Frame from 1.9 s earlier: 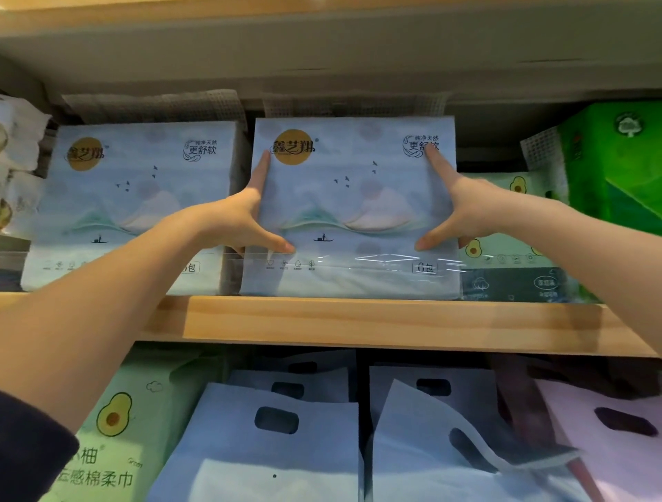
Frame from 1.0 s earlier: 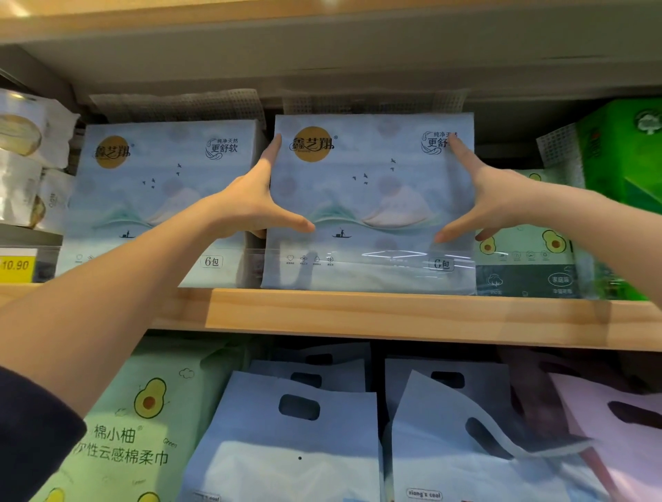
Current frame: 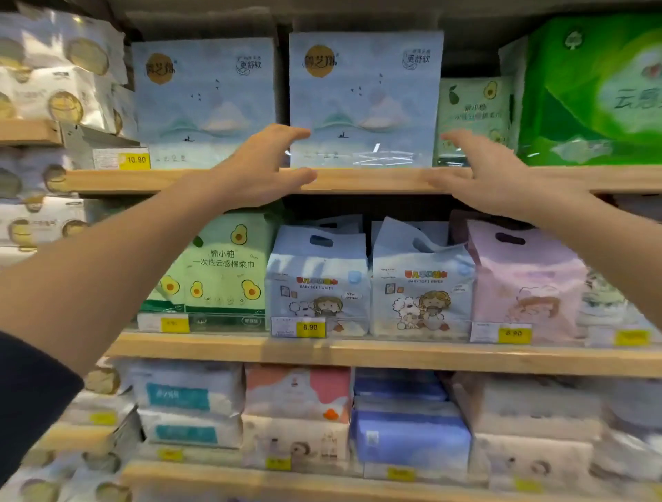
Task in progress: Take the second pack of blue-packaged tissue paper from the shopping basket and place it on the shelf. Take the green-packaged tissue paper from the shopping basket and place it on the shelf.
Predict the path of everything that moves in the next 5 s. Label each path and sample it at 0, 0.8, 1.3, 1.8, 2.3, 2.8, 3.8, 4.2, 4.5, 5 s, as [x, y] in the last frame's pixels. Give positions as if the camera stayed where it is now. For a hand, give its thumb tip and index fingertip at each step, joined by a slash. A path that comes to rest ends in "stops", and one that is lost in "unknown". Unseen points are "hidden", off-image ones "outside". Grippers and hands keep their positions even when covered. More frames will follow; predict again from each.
left hand: [316, 169]/[309, 125] outside outside outside outside outside outside outside outside outside
right hand: [426, 175]/[441, 132] outside outside outside outside outside outside outside outside outside

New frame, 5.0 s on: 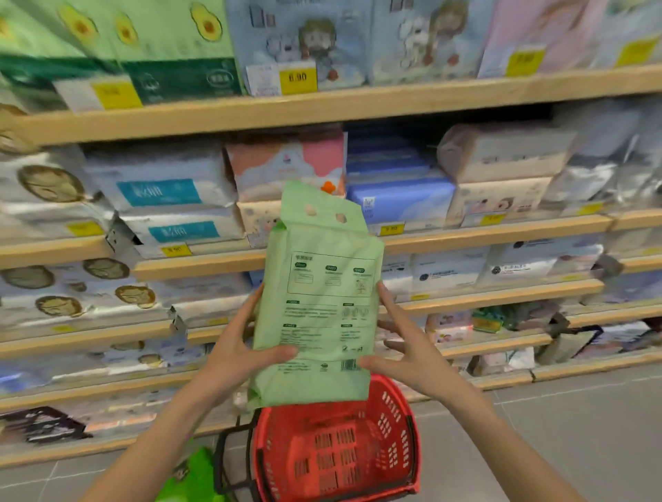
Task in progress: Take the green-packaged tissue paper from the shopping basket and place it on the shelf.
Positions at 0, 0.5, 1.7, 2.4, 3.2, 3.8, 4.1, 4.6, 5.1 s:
light green avocado-print tissue pack: [319, 302] [290, 218] hidden hidden outside outside hidden outside outside
left hand: [296, 356]/[271, 286] [230, 330]/[231, 231] unknown
right hand: [358, 360]/[380, 281] [353, 330]/[403, 165] unknown

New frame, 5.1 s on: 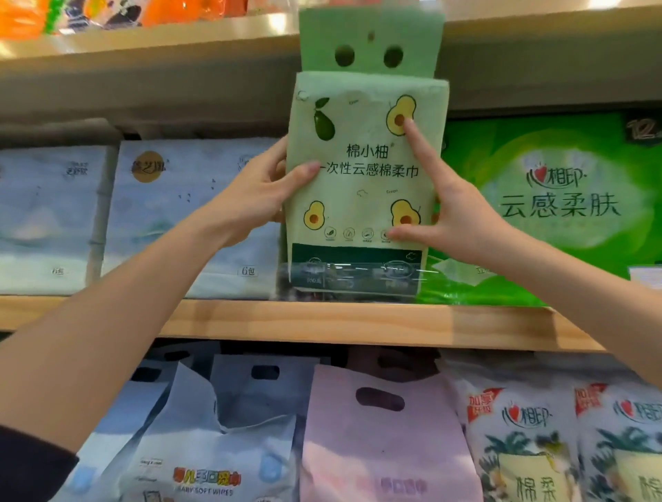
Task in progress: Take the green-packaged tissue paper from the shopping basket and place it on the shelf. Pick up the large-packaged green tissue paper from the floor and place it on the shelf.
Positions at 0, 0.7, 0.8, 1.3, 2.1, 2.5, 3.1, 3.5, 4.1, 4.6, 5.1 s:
light green avocado-print tissue pack: [364, 176] [344, 212] [344, 214] [343, 214] [345, 214] [345, 215] [343, 214] [342, 213] [333, 213] stops
left hand: [315, 161]/[325, 146] [331, 246]/[301, 146] [331, 247]/[309, 149] [330, 245]/[311, 157] [319, 191]/[313, 155] [314, 193]/[314, 157] [301, 197]/[312, 162] [290, 211]/[300, 180] [262, 224]/[251, 177] [143, 278]/[161, 219] unknown
right hand: [384, 234]/[402, 118] [366, 248]/[368, 156] [367, 249]/[368, 159] [366, 249]/[368, 163] [367, 248]/[370, 164] [367, 248]/[372, 164] [367, 248]/[370, 163] [366, 251]/[373, 166] [359, 250]/[377, 175] [299, 291]/[321, 217] unknown

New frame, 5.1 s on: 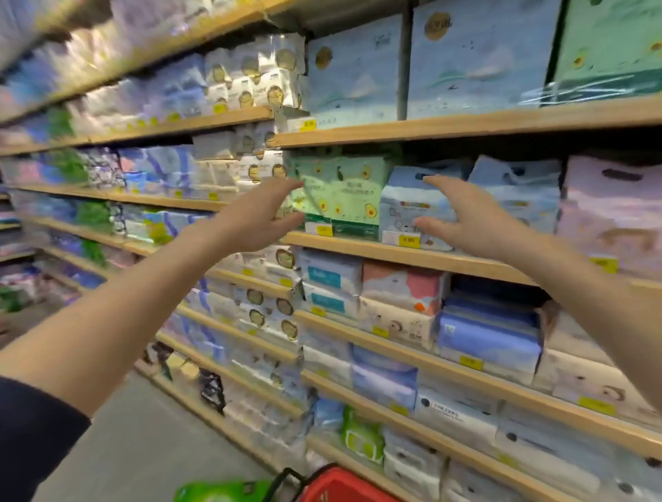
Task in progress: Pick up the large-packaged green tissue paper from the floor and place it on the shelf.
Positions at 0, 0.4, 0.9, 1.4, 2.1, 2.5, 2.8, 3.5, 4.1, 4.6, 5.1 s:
large bright green tissue pack: [222, 493] [222, 493] [222, 493] [222, 493] [222, 493] outside outside [184, 419] [168, 306] [193, 239] [287, 234]
left hand: [304, 211]/[303, 176] [115, 337]/[118, 293] [85, 409]/[89, 378] [104, 416]/[108, 395] outside/[165, 482] outside outside [148, 432]/[155, 401] [120, 310]/[127, 272] [155, 247]/[142, 196] [245, 252]/[219, 165]
right hand: [411, 218]/[421, 174] [233, 334]/[250, 286] [192, 381]/[204, 350] [184, 403]/[206, 385] outside/[247, 486] outside outside/[255, 501] [209, 439]/[230, 402] [183, 331]/[204, 290] [181, 281]/[178, 219] [256, 356]/[202, 185]

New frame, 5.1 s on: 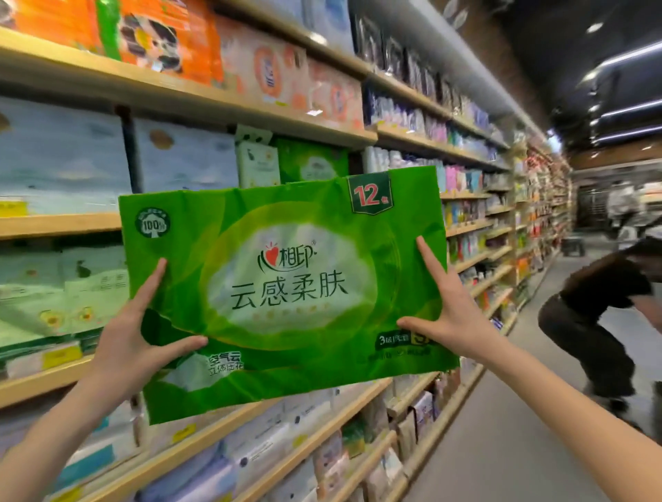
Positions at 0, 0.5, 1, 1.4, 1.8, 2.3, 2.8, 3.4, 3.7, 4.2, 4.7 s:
large bright green tissue pack: [290, 290] [365, 242] [370, 215] [380, 186] [377, 159] [352, 152] [346, 169] [345, 169] [344, 169] [332, 174] [346, 174]
left hand: [205, 347]/[165, 255] [306, 274]/[285, 217] [330, 237]/[320, 193] [343, 211]/[335, 172] [350, 177]/[351, 146] [326, 168]/[328, 139] [322, 185]/[324, 154] [344, 165]/[341, 137] [343, 164]/[341, 137] [326, 168]/[320, 145] [339, 173]/[331, 154]
right hand: [392, 316]/[419, 232] [429, 262]/[451, 210] [413, 236]/[432, 200] [413, 210]/[431, 181] [390, 184]/[409, 160] [365, 174]/[384, 152] [362, 189]/[373, 166] [353, 173]/[364, 148] [352, 173]/[362, 147] [344, 177]/[345, 154] [362, 179]/[359, 163]

